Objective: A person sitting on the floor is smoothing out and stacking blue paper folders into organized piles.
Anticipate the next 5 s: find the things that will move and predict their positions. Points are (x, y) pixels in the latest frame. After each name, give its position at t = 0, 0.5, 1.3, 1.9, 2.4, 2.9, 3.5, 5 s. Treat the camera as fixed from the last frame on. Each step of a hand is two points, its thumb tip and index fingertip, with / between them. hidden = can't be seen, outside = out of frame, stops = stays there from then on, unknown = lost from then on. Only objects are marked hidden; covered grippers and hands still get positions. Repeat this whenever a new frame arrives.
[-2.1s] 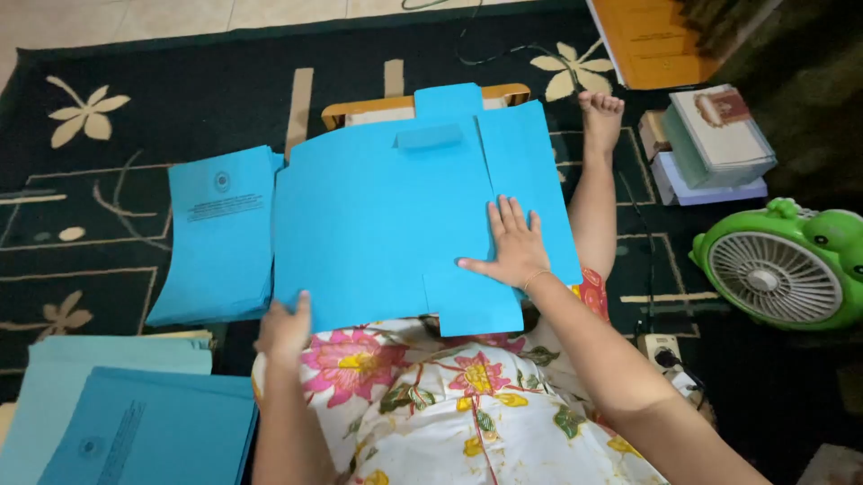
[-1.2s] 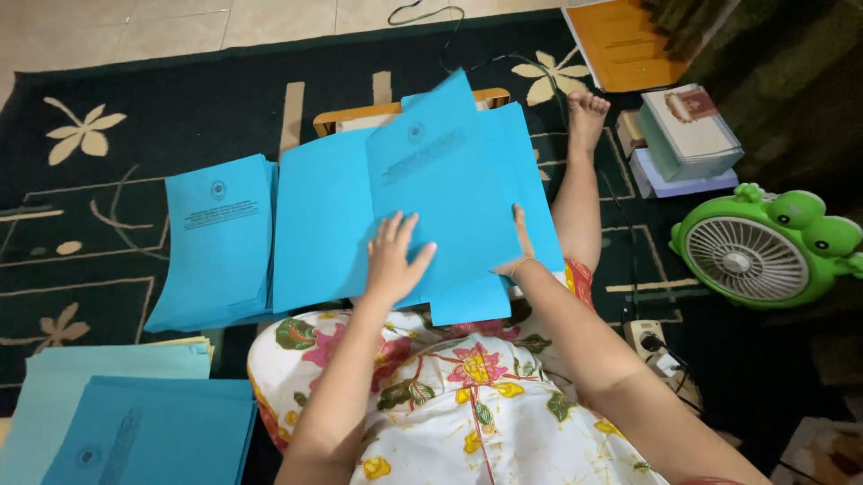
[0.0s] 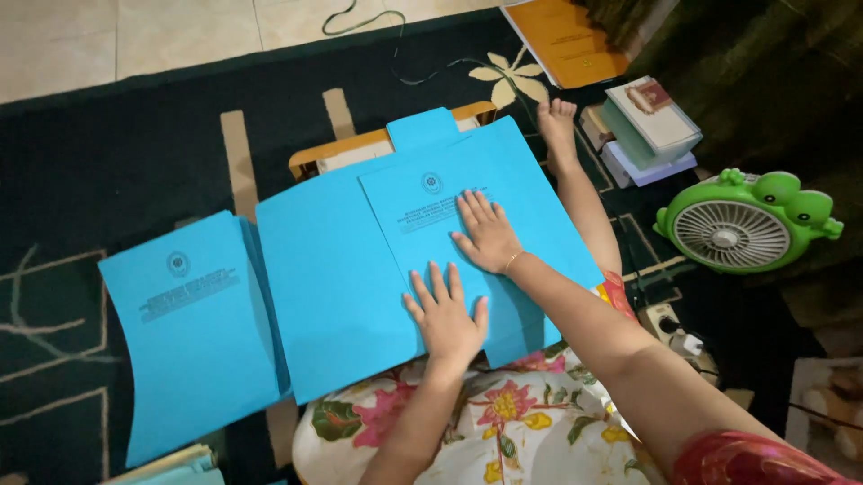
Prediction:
blue paper folder with printed emblem: (452, 236) (448, 227) (451, 230) (452, 226) (457, 229) (457, 229) (466, 228) (454, 216)
left hand: (484, 298)/(452, 266) (482, 295)/(450, 263) (480, 291)/(451, 259) (478, 297)/(447, 264) (472, 294)/(452, 261) (472, 297)/(451, 262) (471, 296)/(451, 261) (429, 244)/(387, 227)
right hand: (454, 235)/(460, 200) (455, 175)/(465, 148) (436, 209)/(431, 179) (494, 223)/(495, 192) (441, 222)/(431, 194) (473, 180)/(475, 154) (466, 259)/(452, 226) unknown

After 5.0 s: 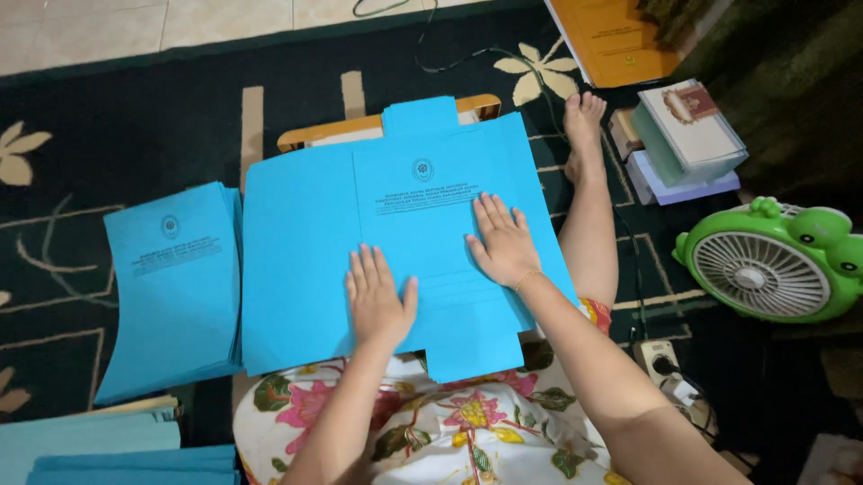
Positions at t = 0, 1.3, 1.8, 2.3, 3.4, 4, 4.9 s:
blue paper folder with printed emblem: (434, 221) (430, 227) (430, 228) (425, 240) (64, 429) outside outside
left hand: (403, 247)/(365, 224) (454, 338)/(462, 291) (398, 184)/(359, 165) (419, 318)/(390, 289) outside outside (406, 285)/(369, 250)

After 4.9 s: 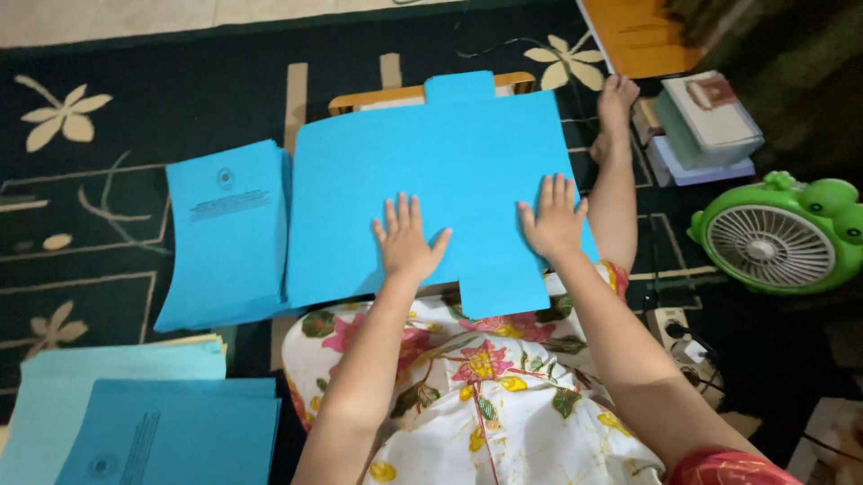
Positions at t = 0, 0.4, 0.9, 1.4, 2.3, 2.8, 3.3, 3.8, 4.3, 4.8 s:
blue paper folder with printed emblem: (438, 199) (438, 199) (438, 199) (445, 199) (432, 206) (425, 207) (426, 193) (421, 192) stops
right hand: (520, 204)/(547, 180) (507, 184)/(538, 163) (503, 119)/(526, 101) (552, 215)/(583, 197) (503, 196)/(532, 173) (491, 131)/(513, 112) (545, 268)/(546, 229) (546, 292)/(546, 238) (538, 287)/(543, 239) (517, 242)/(539, 208)

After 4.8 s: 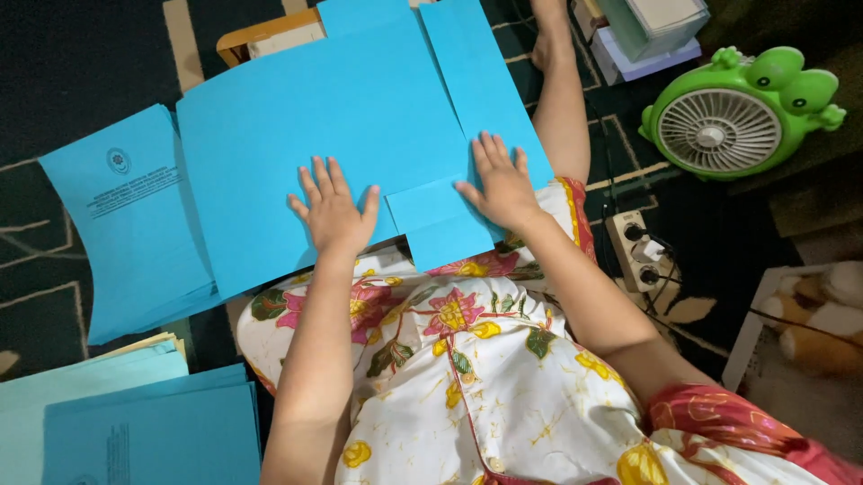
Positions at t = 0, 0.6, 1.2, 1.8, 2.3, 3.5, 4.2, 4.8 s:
blue paper folder with printed emblem: (337, 148) (332, 151) (351, 159) (341, 156) (340, 161) (305, 174) (400, 133) (396, 128)
left hand: (372, 189)/(330, 163) (362, 195)/(330, 167) (367, 67)/(324, 38) (431, 61)/(406, 31) (342, 80)/(309, 58) (173, 255)/(125, 242) (405, 190)/(375, 155) (409, 191)/(379, 158)
right hand: (457, 185)/(475, 142) (421, 184)/(433, 121) (429, 186)/(442, 126) (425, 180)/(439, 124) (422, 182)/(435, 127) (419, 189)/(433, 131) (492, 113)/(469, 93) (389, 130)/(389, 97)

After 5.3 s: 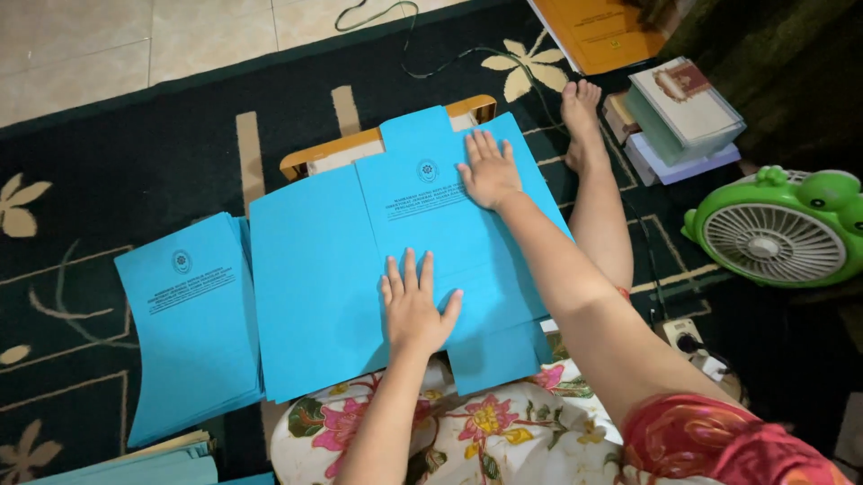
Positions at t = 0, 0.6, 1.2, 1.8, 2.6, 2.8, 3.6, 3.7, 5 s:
left hand: (458, 294)/(428, 257) (459, 296)/(431, 261) (461, 297)/(432, 261) (444, 291)/(432, 259) (453, 289)/(427, 257) (461, 218)/(445, 187) (469, 321)/(446, 280) (474, 320)/(481, 280) (466, 298)/(475, 256)
right hand: (459, 164)/(469, 138) (476, 302)/(475, 263) (463, 164)/(470, 139) (458, 294)/(454, 257) (484, 248)/(489, 213) stops

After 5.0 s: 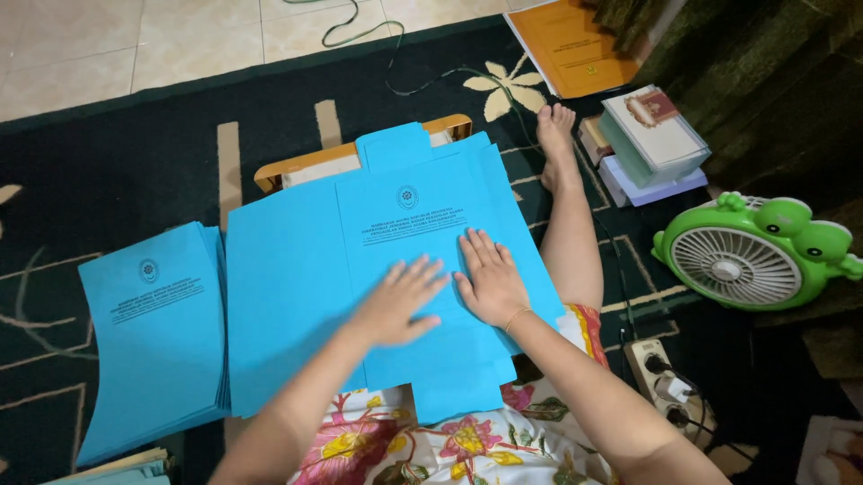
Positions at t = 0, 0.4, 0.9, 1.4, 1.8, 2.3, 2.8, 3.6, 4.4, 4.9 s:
blue paper folder with printed emblem: (421, 256) (419, 255) (417, 267) (425, 269) (340, 332) outside outside outside hidden hidden
left hand: (437, 323)/(446, 280) (401, 204)/(367, 181) (421, 337)/(379, 309) (375, 365)/(361, 350) (313, 439)/(306, 408) outside outside (434, 288)/(394, 252) (437, 281)/(393, 246) (437, 281)/(394, 246)
right hand: (456, 272)/(462, 238) (454, 272)/(460, 237) (453, 277)/(458, 247) (521, 300)/(529, 283) (464, 341)/(466, 324) outside/(211, 483) (303, 433)/(276, 430) (495, 280)/(516, 248) (468, 192)/(496, 171) (521, 269)/(550, 241)

